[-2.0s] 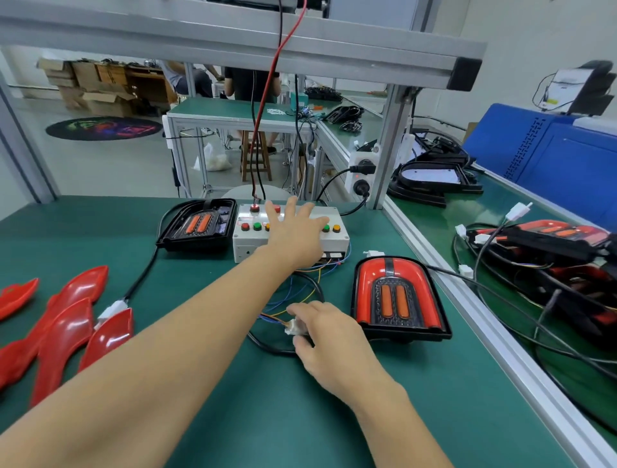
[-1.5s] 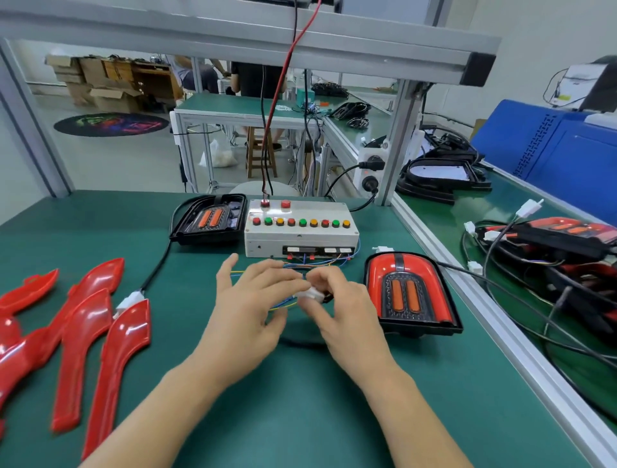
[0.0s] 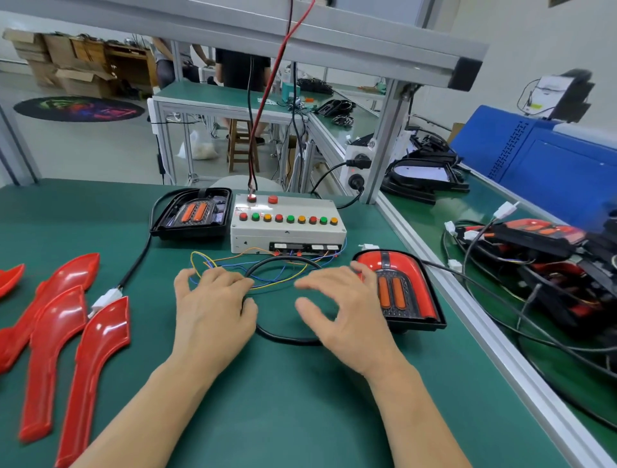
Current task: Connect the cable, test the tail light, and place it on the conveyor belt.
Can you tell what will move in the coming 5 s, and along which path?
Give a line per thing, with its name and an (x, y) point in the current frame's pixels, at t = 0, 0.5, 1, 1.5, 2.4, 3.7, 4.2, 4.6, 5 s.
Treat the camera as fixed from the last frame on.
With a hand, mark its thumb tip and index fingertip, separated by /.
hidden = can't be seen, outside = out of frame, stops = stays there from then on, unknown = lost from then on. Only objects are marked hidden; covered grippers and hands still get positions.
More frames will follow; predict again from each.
red and black tail light: (400, 289) (391, 287) (389, 287) (370, 288) (372, 276) outside outside outside outside
left hand: (240, 304)/(246, 296) (251, 307)/(238, 274) (293, 271)/(295, 235) (358, 290)/(350, 272) (338, 282)/(341, 272) outside outside outside outside
right hand: (299, 300)/(294, 287) (406, 277)/(434, 277) (394, 285)/(401, 288) (380, 280)/(378, 276) (383, 279)/(374, 266) outside outside outside outside

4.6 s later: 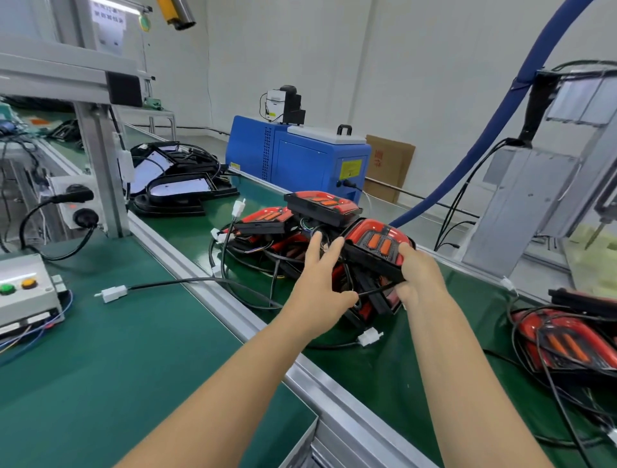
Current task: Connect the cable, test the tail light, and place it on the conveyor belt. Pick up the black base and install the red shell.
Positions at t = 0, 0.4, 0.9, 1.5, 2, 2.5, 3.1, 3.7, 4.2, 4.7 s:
red and black tail light: (376, 245) (357, 234) (355, 232) (348, 234) (344, 238) (344, 238) hidden hidden hidden hidden
left hand: (356, 292)/(343, 232) (347, 289)/(345, 239) (326, 281)/(338, 227) (328, 296)/(340, 240) (326, 296)/(327, 240) (194, 325)/(173, 272) outside outside outside outside
right hand: (397, 243)/(392, 245) (383, 231)/(373, 228) (383, 224)/(375, 226) (362, 231)/(357, 233) (350, 232)/(359, 222) (232, 261)/(242, 238) outside outside outside outside

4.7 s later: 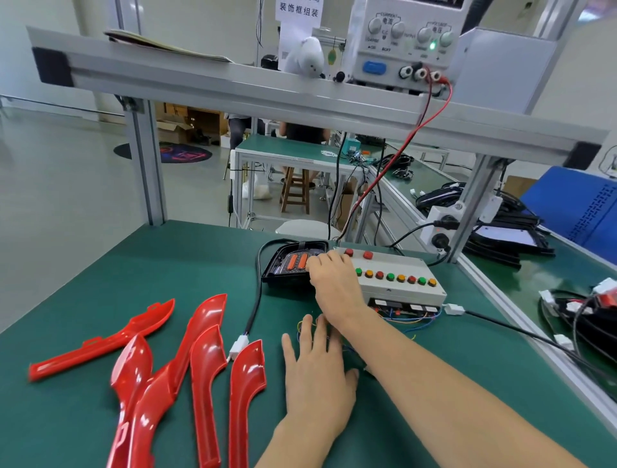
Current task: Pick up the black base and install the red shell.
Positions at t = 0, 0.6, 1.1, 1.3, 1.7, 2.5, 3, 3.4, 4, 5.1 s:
black tail light base with cable: (295, 263) (381, 285) (463, 376) (458, 379) (444, 373) (443, 376) (444, 378) (440, 379) (425, 374) (428, 384)
curved red shell: (242, 391) (242, 391) (242, 391) (242, 391) (242, 391) (242, 391) (242, 391) (242, 391) (253, 407) (420, 324)
curved red shell: (204, 384) (204, 384) (204, 384) (204, 384) (204, 384) (204, 384) (259, 327) (246, 344) stops
left hand: (352, 358)/(336, 313) (352, 359)/(332, 316) (352, 356)/(333, 314) (351, 358)/(333, 314) (326, 338)/(326, 302) (315, 280)/(322, 275) (352, 226)/(371, 217) (299, 270)/(317, 260) (254, 355)/(266, 349) (362, 299)/(365, 289)
right hand: (320, 268)/(311, 265) (416, 328)/(416, 316) (517, 420)/(507, 422) (499, 434)/(499, 433) (457, 362)/(463, 341) (447, 358)/(448, 344) (441, 364)/(435, 346) (438, 365)/(431, 349) (420, 350)/(425, 314) (434, 359)/(415, 339)

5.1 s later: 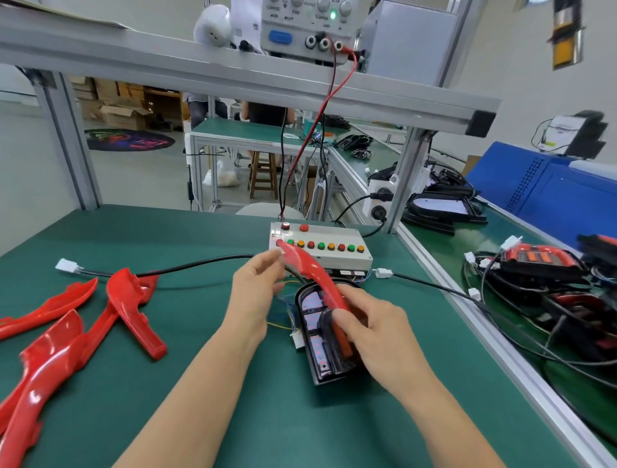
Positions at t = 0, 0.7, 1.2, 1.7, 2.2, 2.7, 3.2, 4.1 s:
black tail light base with cable: (333, 333) (340, 336) (318, 338) (314, 337) (309, 334) (311, 335) (309, 332) (302, 327)
curved red shell: (318, 278) (359, 298) (332, 295) (332, 296) (325, 294) (324, 296) (321, 297) (312, 299)
curved red shell: (46, 312) (46, 312) (46, 312) (46, 312) (46, 312) (46, 312) (46, 312) outside
left hand: (282, 264)/(286, 255) (298, 320)/(312, 301) (310, 265)/(308, 275) (305, 265)/(303, 272) (297, 267)/(292, 276) (296, 268)/(295, 276) (292, 263)/(294, 272) (107, 278)/(118, 274)
right hand: (335, 310)/(318, 293) (377, 317)/(366, 313) (342, 333)/(342, 300) (337, 338)/(346, 294) (330, 328)/(322, 323) (314, 315)/(313, 317) (317, 297)/(305, 296) (311, 304)/(302, 294)

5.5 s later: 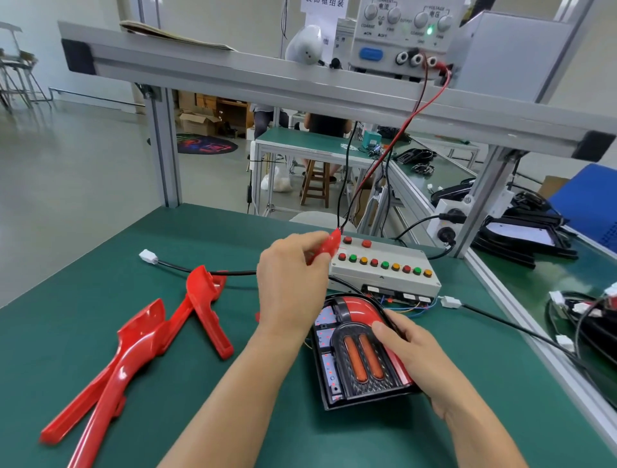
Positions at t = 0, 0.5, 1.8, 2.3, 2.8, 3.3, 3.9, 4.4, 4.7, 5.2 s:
black tail light base with cable: (361, 351) (359, 351) (366, 348) (352, 339) (336, 308) (347, 310) (331, 292) (346, 297) (346, 298) (365, 279)
curved red shell: (372, 320) (376, 322) (375, 316) (369, 305) (350, 287) (363, 292) (340, 264) (356, 270) (358, 271) (378, 251)
curved red shell: (326, 248) (332, 283) (390, 283) (382, 271) (307, 305) (322, 312) (324, 303) (339, 303) (339, 306) (357, 277)
left hand: (322, 249)/(335, 238) (299, 257)/(299, 247) (319, 309)/(323, 313) (316, 283)/(330, 281) (295, 263)/(300, 263) (317, 281)/(303, 261) (284, 260)/(279, 252) (305, 265)/(301, 259) (304, 268)/(301, 263) (349, 283)/(331, 258)
right hand: (372, 319)/(369, 305) (382, 313)/(377, 292) (386, 314)/(376, 300) (396, 306)/(389, 287) (331, 346)/(333, 325) (321, 361)/(325, 334) (348, 324)/(379, 304) (352, 346)/(342, 325) (345, 345)/(345, 329) (367, 315)/(366, 310)

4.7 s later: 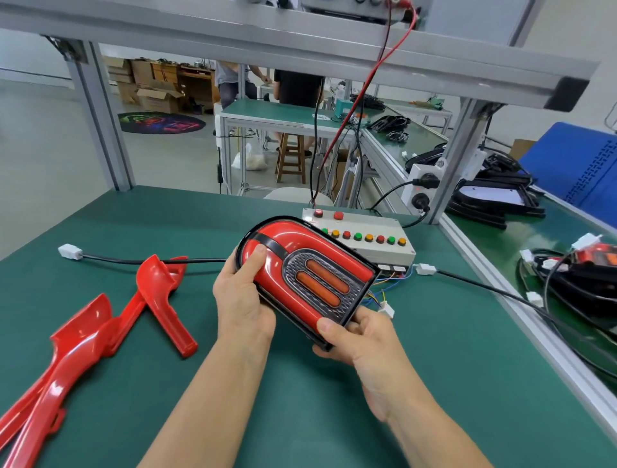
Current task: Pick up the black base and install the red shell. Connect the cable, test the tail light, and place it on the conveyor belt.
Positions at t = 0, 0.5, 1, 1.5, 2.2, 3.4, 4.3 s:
black tail light base with cable: (308, 276) (327, 255) (363, 288) (389, 300) (501, 275) (514, 244) (477, 291)
curved red shell: (320, 245) (340, 222) (401, 273) (422, 285) (537, 291) (557, 245) (507, 294)
curved red shell: (281, 290) (293, 258) (334, 265) (363, 266) (483, 247) (492, 228) (456, 277)
left hand: (268, 246)/(264, 241) (316, 259)/(297, 233) (343, 270)/(352, 252) (367, 267)/(378, 250) (229, 259)/(248, 251) (330, 273)/(346, 300) (355, 279)/(361, 310)
right hand: (315, 325)/(315, 308) (336, 292)/(336, 286) (435, 266)/(367, 258) (425, 303)/(372, 284) (566, 268)/(513, 240) outside/(513, 225) (524, 252)/(524, 248)

